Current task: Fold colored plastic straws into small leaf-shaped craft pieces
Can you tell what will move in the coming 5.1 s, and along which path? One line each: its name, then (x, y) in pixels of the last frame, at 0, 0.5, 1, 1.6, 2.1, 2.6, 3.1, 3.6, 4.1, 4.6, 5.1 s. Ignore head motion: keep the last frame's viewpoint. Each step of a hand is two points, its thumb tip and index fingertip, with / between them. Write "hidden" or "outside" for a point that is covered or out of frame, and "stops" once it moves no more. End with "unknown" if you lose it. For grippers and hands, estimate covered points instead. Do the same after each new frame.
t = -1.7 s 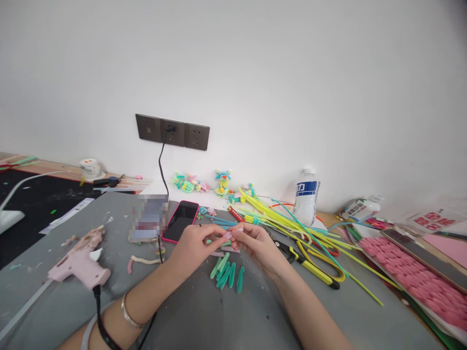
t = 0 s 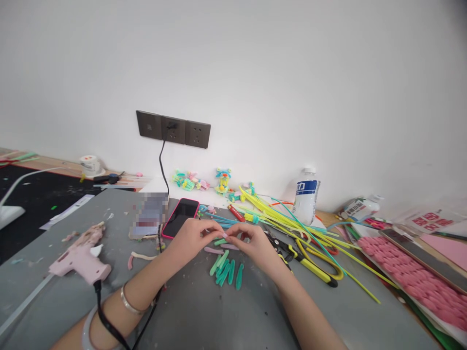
folded pink straw piece: (225, 234) (235, 224) (231, 230) (227, 234) (224, 240) (222, 245) (220, 252) stops
folded pink straw piece: (214, 250) (218, 250) (221, 229) (224, 234) (220, 241) (217, 252) stops
long pale pink straw: hidden hidden hidden hidden hidden (227, 235) (250, 218) (243, 221) (240, 224) (234, 218) (228, 224)
left hand: (225, 233)/(225, 239) (220, 251)/(217, 255) (225, 229)/(224, 231) (229, 235)/(225, 237) (229, 240)/(224, 244) (230, 246)/(220, 255) (224, 236)/(223, 237) (228, 237)/(226, 238) (227, 230)/(227, 231) (228, 231)/(227, 232) (228, 232)/(217, 231)
right hand: (225, 235)/(224, 239) (233, 229)/(237, 233) (229, 232)/(231, 238) (226, 237)/(228, 245) (226, 238)/(231, 242) (236, 235)/(233, 237) (240, 220)/(235, 219) (233, 225)/(234, 225) (245, 214)/(240, 200) (259, 212)/(241, 213) (256, 211)/(243, 222)

